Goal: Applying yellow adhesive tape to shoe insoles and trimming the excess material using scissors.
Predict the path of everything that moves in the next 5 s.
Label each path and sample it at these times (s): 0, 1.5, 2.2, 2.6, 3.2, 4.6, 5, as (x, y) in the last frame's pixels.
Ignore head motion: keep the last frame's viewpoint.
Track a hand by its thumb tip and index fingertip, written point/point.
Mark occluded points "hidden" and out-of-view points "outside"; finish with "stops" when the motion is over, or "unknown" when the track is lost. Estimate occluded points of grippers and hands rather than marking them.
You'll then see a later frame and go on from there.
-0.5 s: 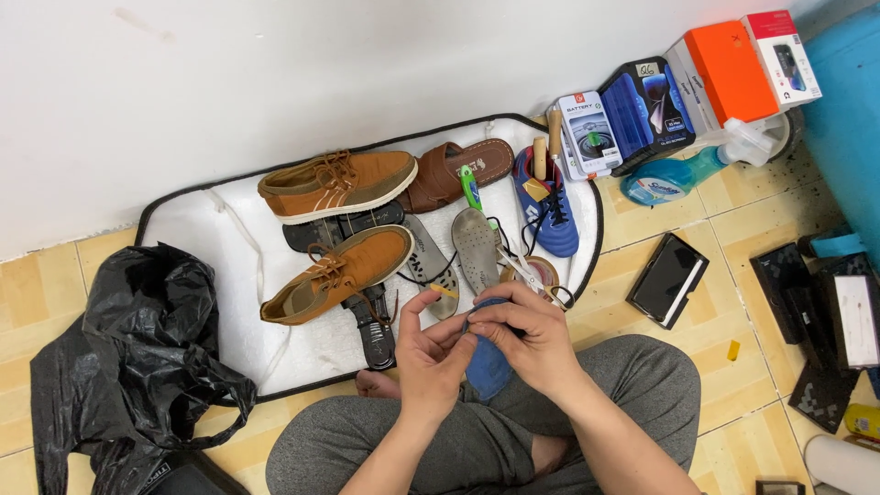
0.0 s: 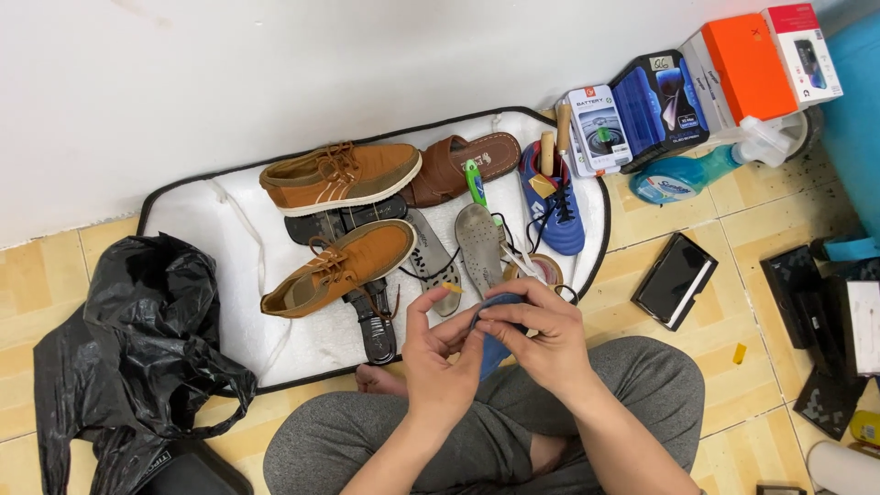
blue insole: (492, 344) (525, 291) (528, 294) (529, 295) (530, 297) (533, 306) (531, 305)
small yellow tape piece: (451, 287) (482, 248) (483, 249) (483, 249) (483, 250) (486, 257) (484, 260)
left hand: (481, 336)/(448, 292) (513, 292)/(514, 268) (510, 294)/(477, 254) (512, 294)/(476, 254) (511, 296)/(477, 256) (508, 299)/(482, 260) (505, 299)/(477, 264)
right hand: (484, 328)/(482, 316) (515, 285)/(527, 262) (515, 284)/(530, 263) (520, 283)/(527, 264) (521, 278)/(530, 266) (525, 275)/(534, 264) (518, 281)/(532, 257)

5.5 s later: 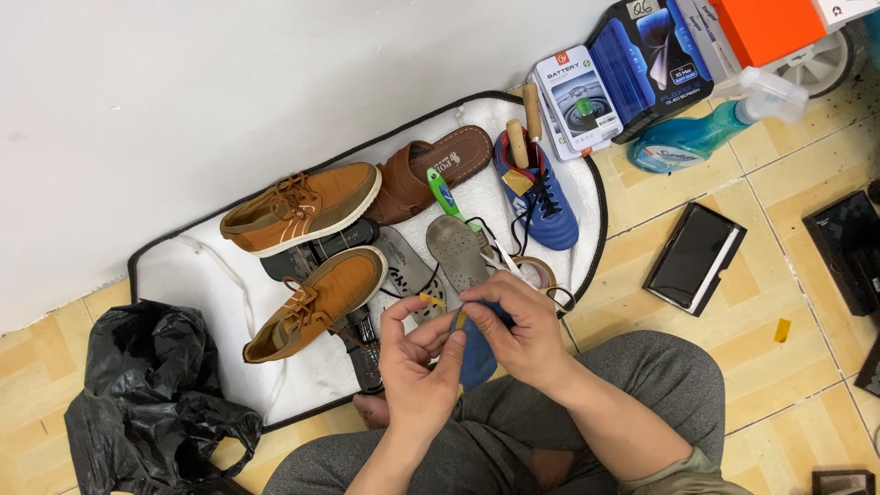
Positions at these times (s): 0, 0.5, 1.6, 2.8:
blue insole: (478, 344) (478, 337) (478, 349) (488, 368)
small yellow tape piece: (432, 300) (432, 296) (425, 298) (464, 301)
left hand: (459, 342)/(424, 304) (466, 330)/(427, 301) (455, 335)/(420, 303) (469, 358)/(460, 305)
right hand: (468, 309)/(464, 300) (483, 293)/(469, 271) (474, 319)/(467, 312) (478, 308)/(484, 311)

